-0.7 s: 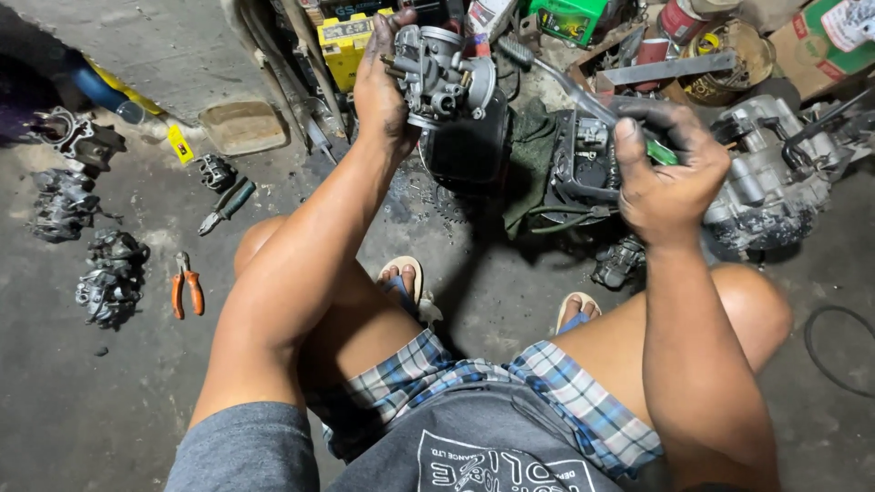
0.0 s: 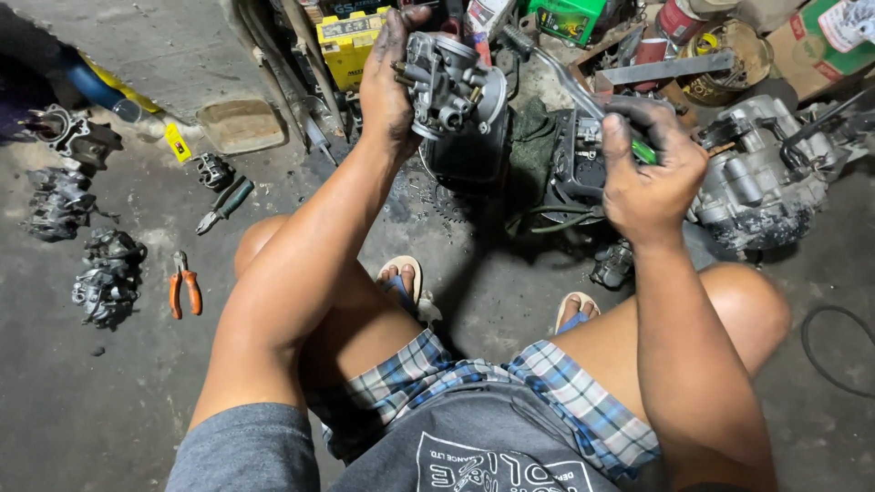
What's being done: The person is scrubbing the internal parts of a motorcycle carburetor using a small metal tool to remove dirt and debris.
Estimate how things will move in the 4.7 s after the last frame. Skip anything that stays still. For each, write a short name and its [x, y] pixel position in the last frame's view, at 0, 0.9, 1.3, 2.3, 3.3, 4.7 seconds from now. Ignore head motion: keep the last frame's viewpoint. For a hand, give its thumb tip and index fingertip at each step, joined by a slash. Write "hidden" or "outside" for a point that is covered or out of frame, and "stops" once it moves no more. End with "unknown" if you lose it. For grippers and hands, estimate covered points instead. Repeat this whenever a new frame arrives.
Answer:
silver metal carburetor: [451, 85] [450, 78] [433, 58] [473, 118] [479, 132] [475, 141]
small brush with green handle: [577, 94] [545, 123] [561, 106] hidden hidden [511, 135]
left hand: [392, 21]/[424, 15] [392, 23]/[428, 23] [372, 22]/[384, 25] [458, 77]/[451, 86] [462, 95]/[458, 82] [457, 171]/[447, 103]
right hand: [612, 118]/[608, 108] [563, 145]/[562, 127] [585, 122]/[581, 109] [523, 151]/[542, 138] [519, 145]/[531, 132] [525, 143]/[527, 133]

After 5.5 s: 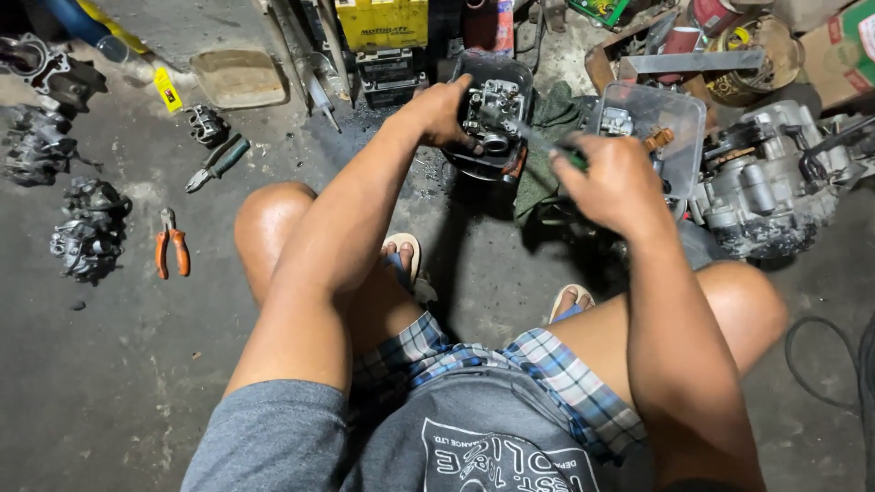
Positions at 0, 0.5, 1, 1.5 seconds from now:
small brush with green handle: [543, 142] [560, 100] [567, 100] [553, 139]
right hand: [553, 154]/[561, 145] [566, 112]/[575, 101] [577, 110]/[597, 95] [569, 148]/[582, 131]

